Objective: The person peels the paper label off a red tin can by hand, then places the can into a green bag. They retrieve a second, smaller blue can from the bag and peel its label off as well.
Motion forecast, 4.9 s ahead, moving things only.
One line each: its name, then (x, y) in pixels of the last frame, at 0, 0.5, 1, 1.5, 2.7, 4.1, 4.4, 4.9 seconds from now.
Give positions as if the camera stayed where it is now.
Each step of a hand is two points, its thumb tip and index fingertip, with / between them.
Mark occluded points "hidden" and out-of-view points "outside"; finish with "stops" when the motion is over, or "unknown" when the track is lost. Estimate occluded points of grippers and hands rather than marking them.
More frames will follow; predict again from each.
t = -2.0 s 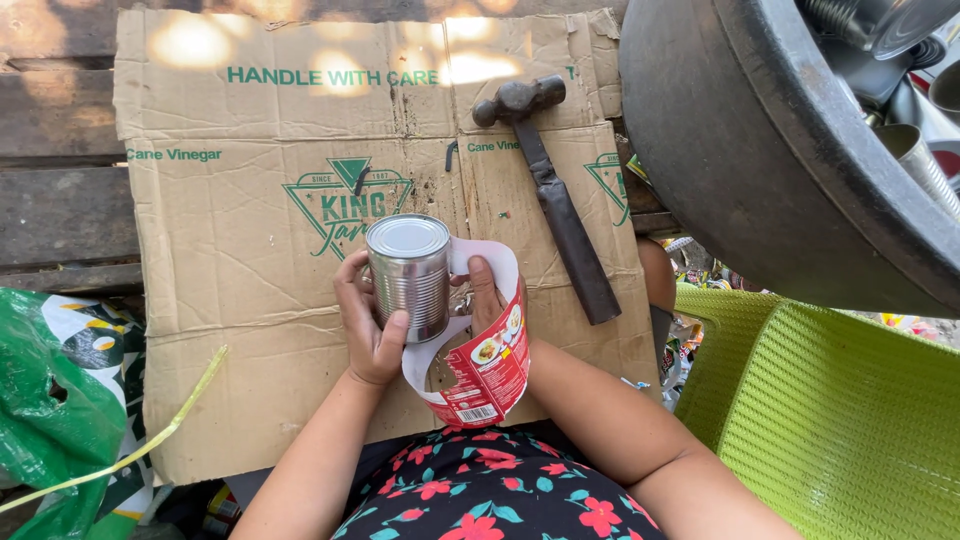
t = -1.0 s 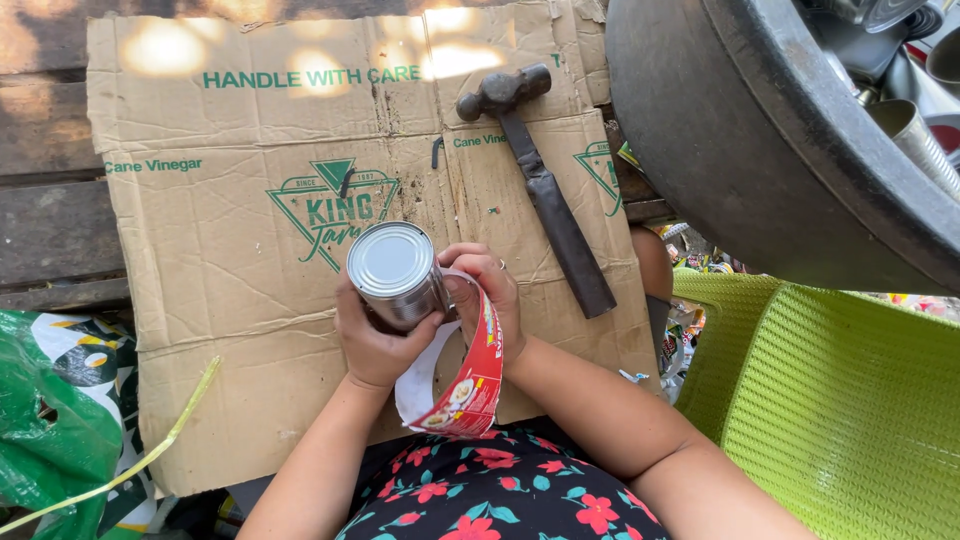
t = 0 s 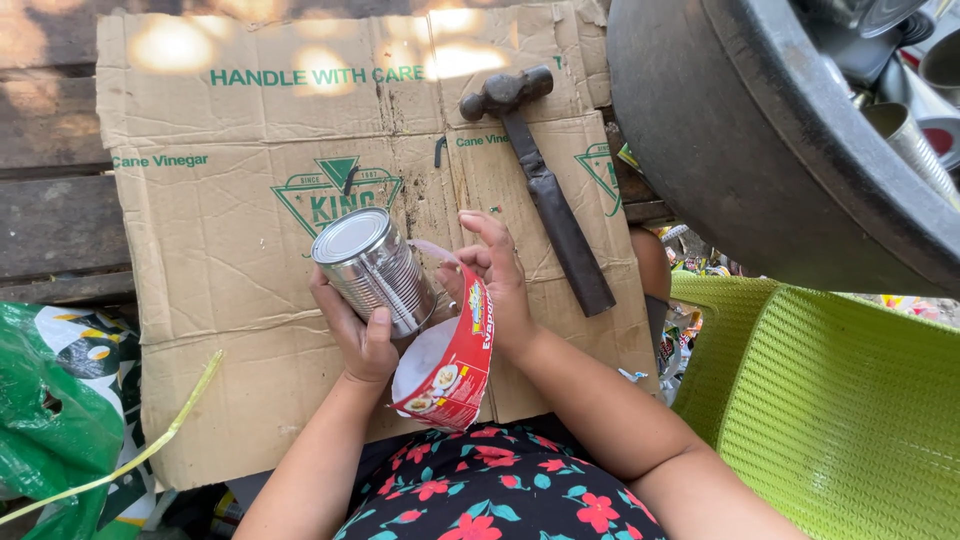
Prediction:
silver ribbed tin can: (375, 274) (476, 333) (650, 361) (648, 358) outside hidden hidden hidden
red paper can label: (454, 360) (586, 375) (774, 376) (750, 369) hidden hidden hidden hidden
green plastic sack: (60, 417) (60, 417) (60, 417) (60, 417) (60, 417) (60, 417) (99, 397) (64, 419)
left hand: (394, 311)/(340, 253) (453, 368)/(456, 281) (642, 377)/(626, 305) (646, 378)/(625, 311) outside (61, 529)/outside (228, 539)/(202, 538) outside/(218, 529)
right hand: (437, 269)/(467, 218) (589, 307)/(573, 290) (770, 365)/(786, 334) (766, 392)/(775, 354) outside (131, 500)/(58, 476) (84, 511)/(6, 503) (70, 500)/(4, 491)

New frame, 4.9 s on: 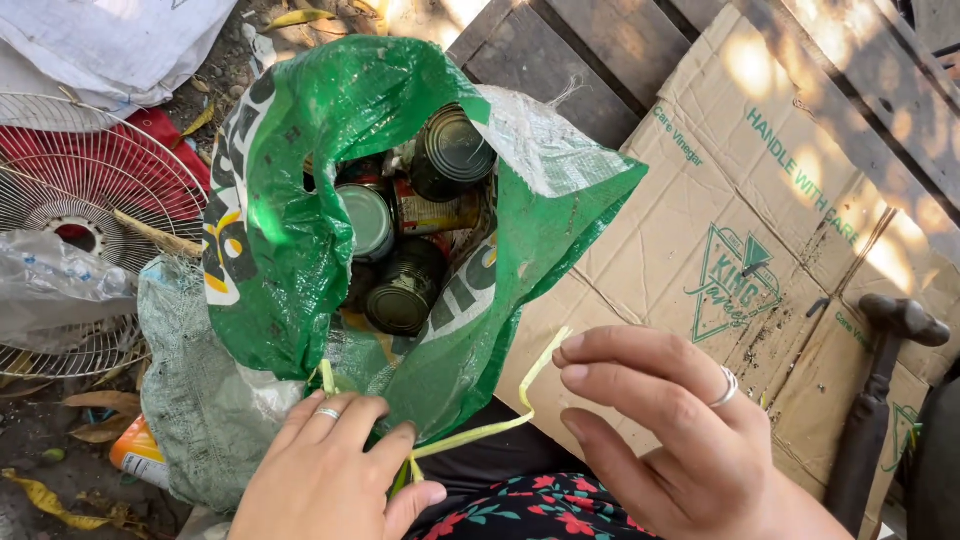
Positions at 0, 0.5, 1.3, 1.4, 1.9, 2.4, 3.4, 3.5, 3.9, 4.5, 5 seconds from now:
green plastic sack: (393, 240) (416, 245) (384, 223) (377, 222) (345, 205) (301, 164) (404, 273) stops
small rusty blue can: hidden hidden hidden hidden hidden (323, 159) (624, 381) (653, 360) (700, 396) (722, 437) (720, 434)
left hand: (436, 490)/(402, 440) (398, 369)/(374, 294) (345, 126)/(304, 143) (307, 134)/(263, 135) (302, 138)/(237, 101) (285, 205)/(247, 108) (453, 352)/(552, 338) (522, 345)/(594, 355) (652, 405)/(623, 393) (633, 390)/(601, 410) (659, 425)/(666, 381)
right hand: (566, 417)/(574, 379) (492, 324)/(469, 286) (495, 317)/(478, 278) (492, 319)/(477, 282) (489, 322)/(476, 287) (490, 340)/(479, 306) (679, 440)/(741, 411) (715, 464)/(771, 438) (715, 477)/(749, 447) (771, 491)/(761, 493) (712, 482)/(766, 452)

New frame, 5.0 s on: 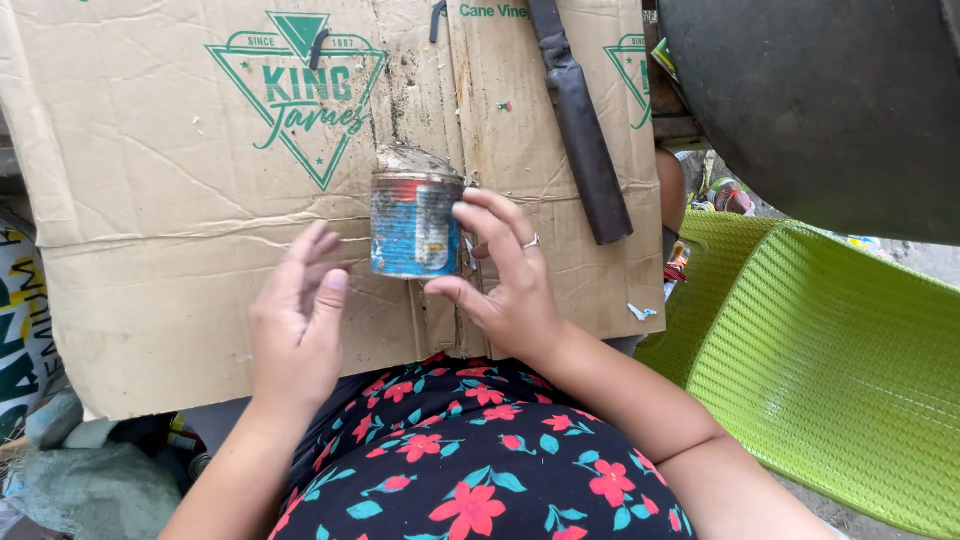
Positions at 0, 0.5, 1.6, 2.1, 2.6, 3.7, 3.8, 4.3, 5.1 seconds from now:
small rusty blue can: (415, 222) (411, 180) (368, 211) (363, 221) (368, 226) (364, 223) stops
left hand: (337, 273)/(322, 219) (375, 269)/(298, 206) (368, 286)/(306, 169) (354, 296)/(306, 176) (359, 304)/(311, 182) (357, 301)/(307, 179) (356, 302)/(306, 181) (356, 295)/(308, 178) (370, 295)/(306, 175)
right hand: (423, 283)/(459, 203) (475, 215)/(452, 170) (431, 251)/(427, 237) (419, 260)/(420, 249) (413, 262)/(416, 254) (416, 268)/(414, 259) (412, 265)/(413, 258) (413, 265)/(408, 256) (408, 253)/(409, 257)

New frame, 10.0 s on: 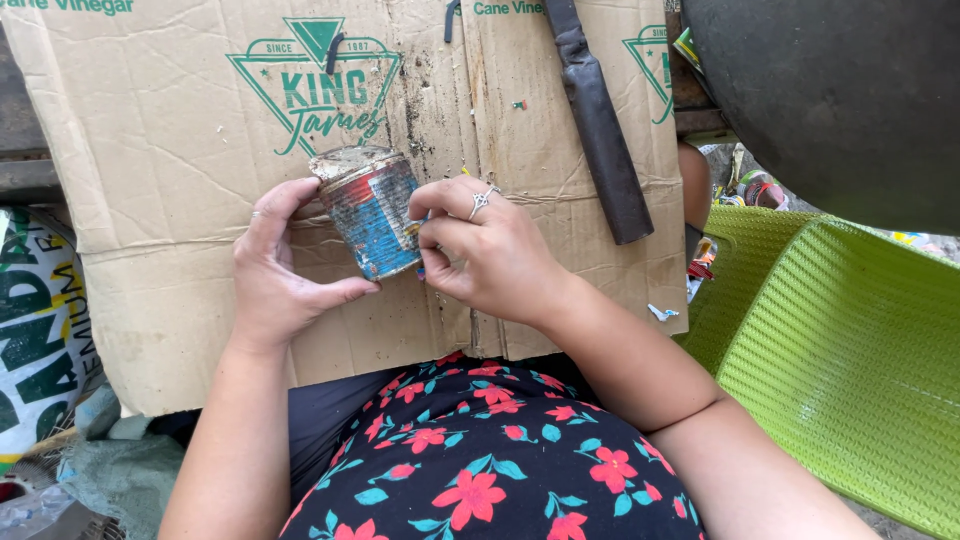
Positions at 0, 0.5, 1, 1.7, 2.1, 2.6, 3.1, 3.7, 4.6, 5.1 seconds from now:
small rusty blue can: (375, 214) (378, 211) (377, 216) (372, 217) (372, 218) (377, 215) (383, 203) (396, 203) (384, 210) (389, 219)
left hand: (389, 290)/(318, 183) (385, 291)/(307, 185) (390, 292)/(303, 191) (385, 292)/(300, 193) (386, 289)/(302, 192) (383, 290)/(304, 195) (400, 300)/(286, 180) (419, 269)/(366, 142) (417, 266)/(321, 184) (420, 279)/(323, 193)
right hand: (428, 235)/(429, 249) (447, 231)/(445, 229) (432, 241)/(434, 240) (440, 218)/(443, 220) (427, 237)/(431, 233) (440, 217)/(443, 221) (447, 210)/(447, 212) (441, 230)/(443, 224) (457, 206)/(454, 207) (448, 196)/(457, 195)

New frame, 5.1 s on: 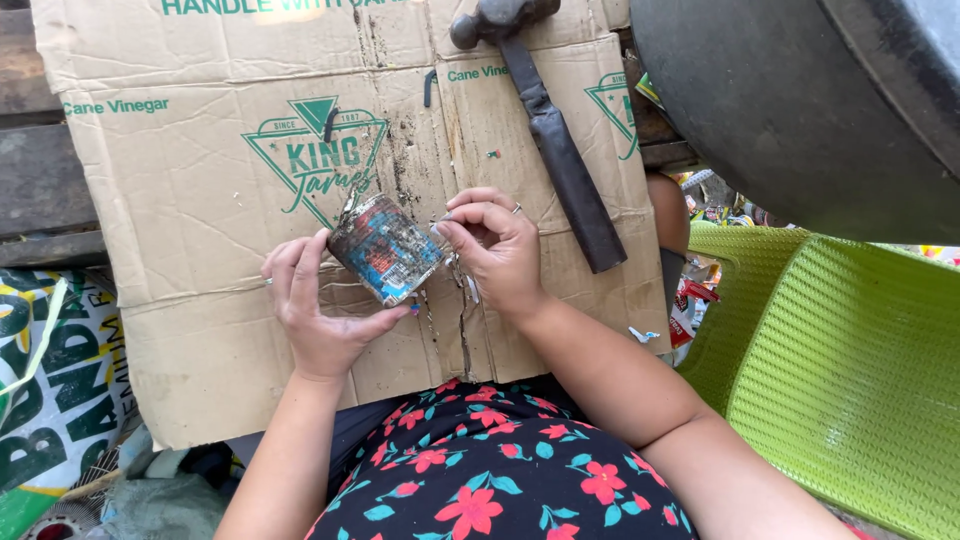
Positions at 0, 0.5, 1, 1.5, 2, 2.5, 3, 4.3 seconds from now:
left hand: (416, 302)/(326, 231) (416, 302)/(326, 233) (417, 305)/(329, 234) (414, 301)/(326, 231) (414, 304)/(325, 231) (410, 306)/(326, 224) (408, 311)/(327, 230) (405, 286)/(340, 203)
right hand: (438, 227)/(446, 225) (399, 301)/(408, 269) (428, 256)/(427, 252) (421, 253)/(432, 243) (433, 241)/(438, 242) (427, 251)/(439, 242) (431, 242)/(437, 246) (416, 263)/(423, 247)

